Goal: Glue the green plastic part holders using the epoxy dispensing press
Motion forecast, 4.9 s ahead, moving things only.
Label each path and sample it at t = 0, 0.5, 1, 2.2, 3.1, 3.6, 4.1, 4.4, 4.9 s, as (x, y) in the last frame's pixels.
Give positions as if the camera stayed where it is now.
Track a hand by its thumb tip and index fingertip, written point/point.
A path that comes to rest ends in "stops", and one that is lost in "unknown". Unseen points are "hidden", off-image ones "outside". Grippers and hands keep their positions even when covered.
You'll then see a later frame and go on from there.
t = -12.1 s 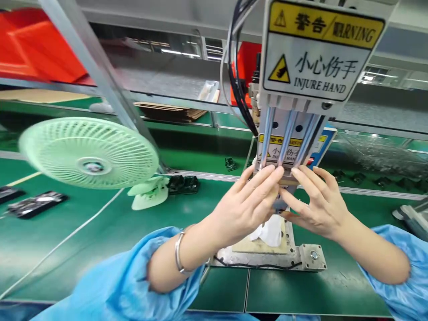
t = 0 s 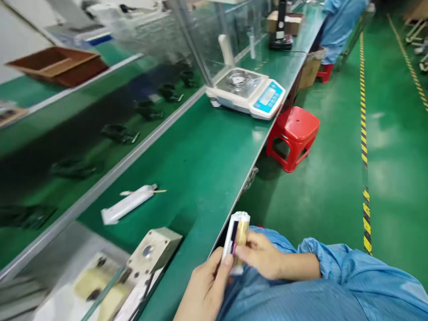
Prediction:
fresh epoxy cartridge: (128, 204) (128, 204) (136, 204) outside hidden hidden hidden hidden hidden

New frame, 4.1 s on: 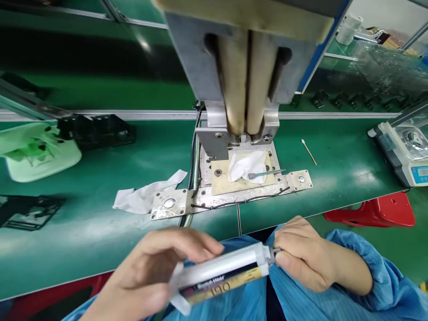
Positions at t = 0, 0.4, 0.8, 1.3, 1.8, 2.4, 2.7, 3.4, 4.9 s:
fresh epoxy cartridge: (222, 276) (251, 266) (252, 293) (257, 294) (268, 283) hidden hidden hidden (234, 285)
gray mixing nozzle: (265, 173) (265, 173) (265, 173) (265, 173) (265, 173) (265, 173) (265, 173) (265, 173) (272, 253)
small gray cartridge cap: (274, 255) (276, 239) (289, 269) (291, 268) (301, 255) (334, 226) (328, 223) hidden hidden
left hand: (177, 280)/(204, 250) (259, 270)/(256, 290) (263, 282)/(256, 309) (264, 283)/(261, 313) (275, 282)/(274, 305) unknown
right hand: (276, 260)/(290, 272) (275, 233)/(285, 247) (292, 294)/(291, 268) (301, 272)/(298, 280) (309, 257)/(293, 261) (343, 222)/(325, 230) (333, 213)/(327, 218) (342, 221)/(347, 230) (274, 255)/(263, 247)

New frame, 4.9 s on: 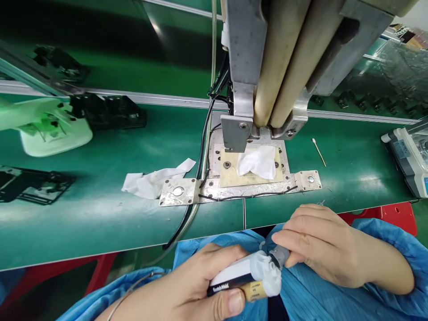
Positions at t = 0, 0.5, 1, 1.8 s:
fresh epoxy cartridge: (241, 280) (245, 278) (245, 275) (244, 288)
gray mixing nozzle: (284, 252) (289, 252) (289, 254) (282, 275)
left hand: (249, 306)/(242, 300) (256, 295)/(250, 291) (252, 289)/(255, 285) (253, 299)/(243, 305)
right hand: (290, 256)/(275, 246) (307, 256)/(283, 241) (314, 265)/(287, 242) (302, 281)/(287, 283)

